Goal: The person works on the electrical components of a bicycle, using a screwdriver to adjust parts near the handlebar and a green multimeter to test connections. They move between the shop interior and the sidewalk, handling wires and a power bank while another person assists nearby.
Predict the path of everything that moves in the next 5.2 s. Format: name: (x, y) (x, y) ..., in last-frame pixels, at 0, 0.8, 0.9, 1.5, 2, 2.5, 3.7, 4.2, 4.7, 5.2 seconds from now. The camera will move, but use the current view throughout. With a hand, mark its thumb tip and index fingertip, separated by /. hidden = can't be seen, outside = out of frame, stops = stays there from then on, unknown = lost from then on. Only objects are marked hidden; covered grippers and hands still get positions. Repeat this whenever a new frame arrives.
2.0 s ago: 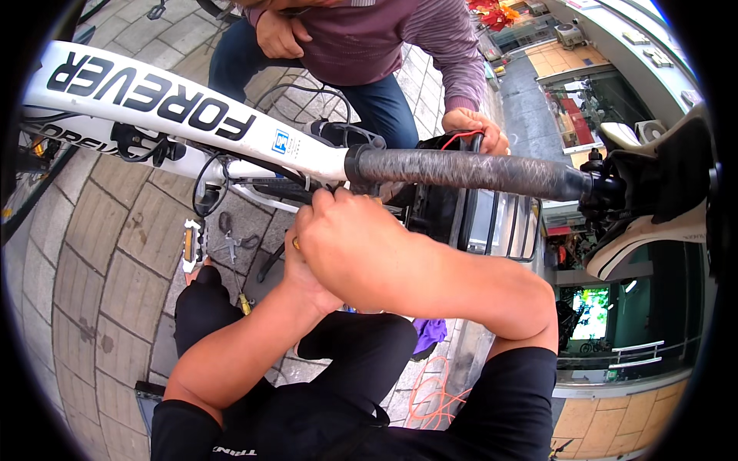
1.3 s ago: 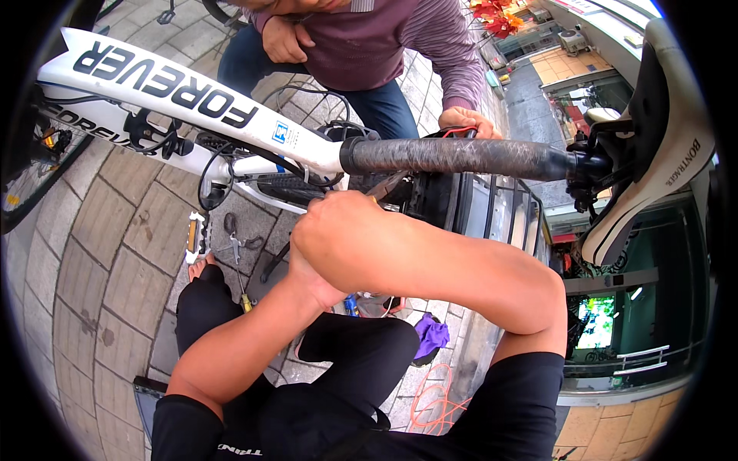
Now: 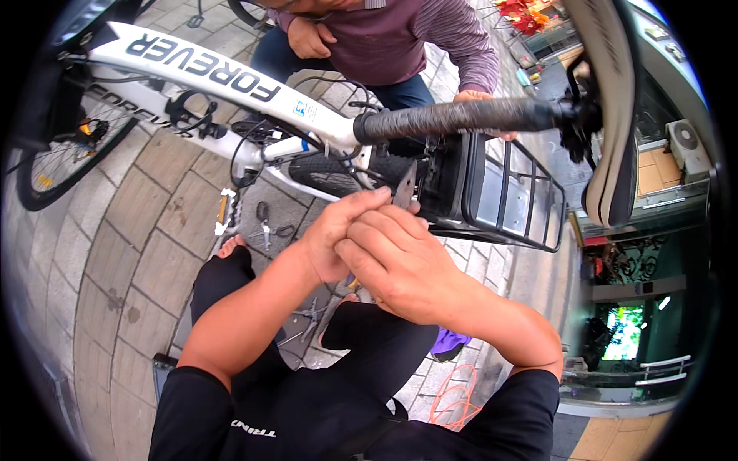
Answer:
long-nose pliers with blue and orange handles: (401, 201) (204, 199) (213, 188) (293, 84) (371, 101) (383, 108) (382, 109) (380, 108) (381, 111) (386, 109)
left hand: (382, 184)/(409, 212) (227, 232)/(226, 215) (216, 213)/(213, 190) (266, 103)/(278, 82) (340, 97)/(371, 96) (348, 104)/(384, 103) (360, 109)/(377, 104) (357, 108)/(376, 105) (357, 114)/(369, 109) (367, 109)/(368, 98)
right hand: (364, 274)/(348, 247) (445, 305)/(454, 290) (460, 290)/(468, 276) (496, 176)/(497, 174) (505, 182)/(502, 187) stops

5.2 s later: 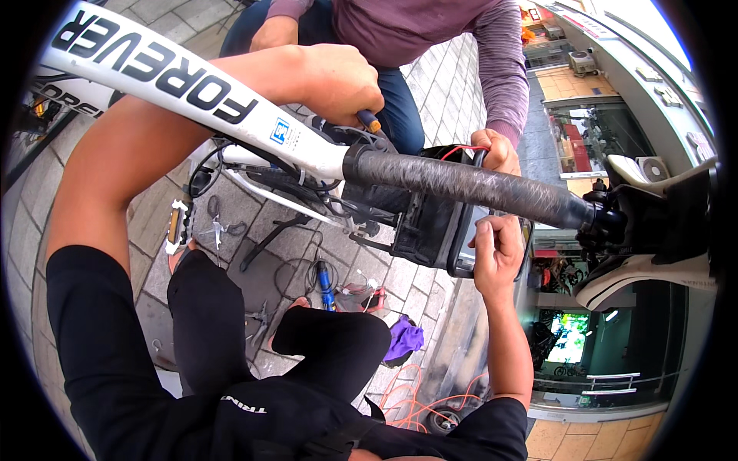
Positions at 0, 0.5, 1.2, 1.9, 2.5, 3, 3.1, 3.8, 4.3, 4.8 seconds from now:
long-nose pliers with blue and orange handles: (372, 124) (367, 126) (372, 124) (359, 120) (363, 123) (360, 125) (358, 120) (358, 129) (339, 103) (274, 113)
left hand: (351, 122)/(354, 108) (349, 126)/(357, 112) (347, 119)/(351, 104) (334, 134)/(329, 123) (339, 124)/(340, 111) (345, 116)/(360, 105) (342, 116)/(357, 105) (337, 122)/(348, 112) (319, 98)/(330, 86) (217, 103)/(232, 86)

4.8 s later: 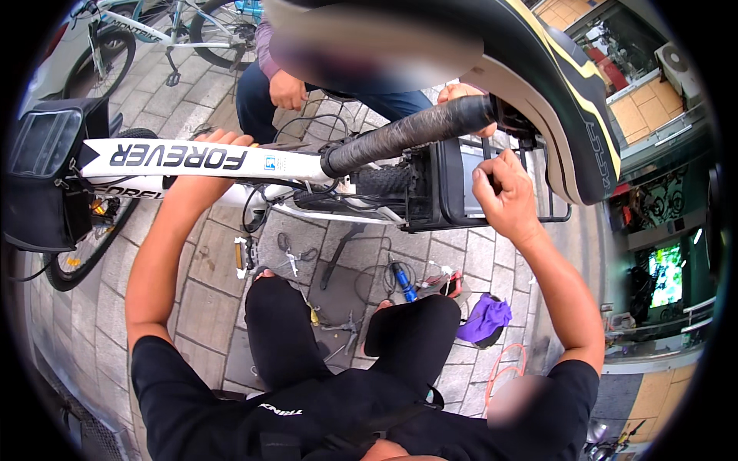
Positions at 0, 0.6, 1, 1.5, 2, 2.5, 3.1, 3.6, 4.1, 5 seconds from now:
long-nose pliers with blue and orange handles: (283, 152) (224, 192) (219, 232) (352, 215) (361, 187) (361, 186) (361, 182) (363, 183) (363, 183) (366, 200)
left hand: (240, 161)/(246, 145) (206, 188)/(213, 168) (199, 248)/(207, 220) (341, 236)/(335, 230) (351, 209)/(336, 212) (351, 207)/(335, 208) (352, 205)/(336, 204) (355, 206)/(340, 203) (355, 206)/(340, 203) (383, 217)/(368, 227)

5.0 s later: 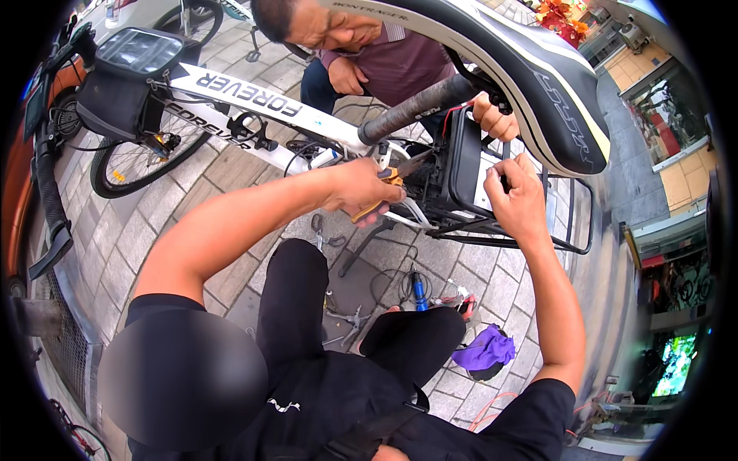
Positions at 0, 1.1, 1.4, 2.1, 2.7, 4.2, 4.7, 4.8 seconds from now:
long-nose pliers with blue and orange handles: (393, 179) (400, 207) (392, 224) (392, 197) (392, 213) (368, 299) (351, 310) (355, 309)
left hand: (404, 196)/(390, 204) (412, 214)/(408, 222) (401, 238)/(398, 244) (385, 220)/(378, 218) (362, 209)/(367, 194) (419, 164)/(425, 144) (412, 144)/(414, 136) (407, 143)/(407, 135)
right hand: (494, 176)/(498, 178) (494, 166)/(497, 169) (495, 171)/(499, 172) (472, 238)/(463, 237) (384, 213)/(371, 220) (359, 300)/(359, 300) (345, 315)/(352, 310) (342, 316)/(355, 310)

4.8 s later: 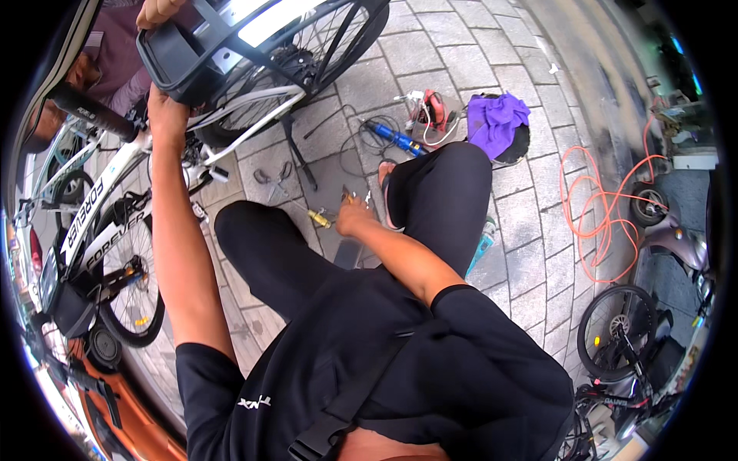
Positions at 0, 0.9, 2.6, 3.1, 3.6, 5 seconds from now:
long-nose pliers with blue and orange handles: (349, 202) (428, 237) hidden hidden hidden hidden
left hand: (186, 79)/(184, 75) (179, 75)/(182, 76) (441, 124)/(433, 131) (609, 35)/(603, 39) (567, 1)/(564, 1) unknown
right hand: (341, 220)/(350, 203) (427, 192)/(406, 179) (633, 200)/(625, 196) (654, 161)/(646, 166) (662, 104)/(657, 108) unknown

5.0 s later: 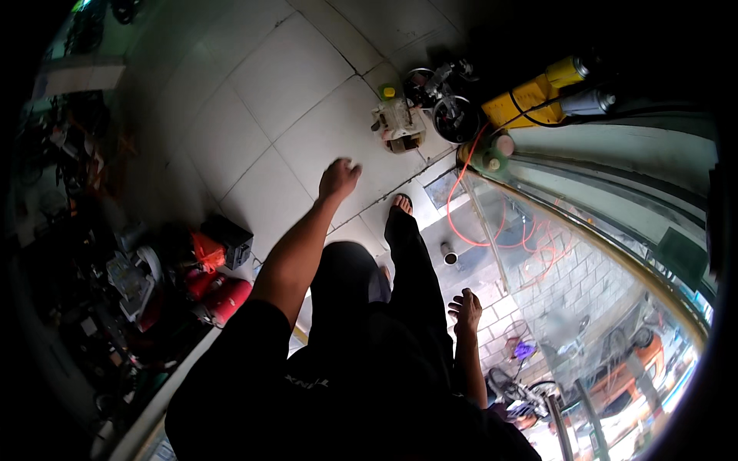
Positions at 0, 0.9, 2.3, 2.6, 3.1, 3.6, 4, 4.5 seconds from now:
left hand: (360, 167)/(348, 163) (385, 100)/(381, 90) (256, 15)/(258, 18) outside outside (611, 46)/(614, 51) (613, 26)/(620, 31) outside
right hand: (468, 290)/(462, 290) (330, 302)/(324, 302) (375, 128)/(371, 136) (397, 90)/(391, 97) (431, 76)/(419, 82) (324, 29)/(315, 39) (351, 4)/(341, 12) (369, 10)/(362, 18)

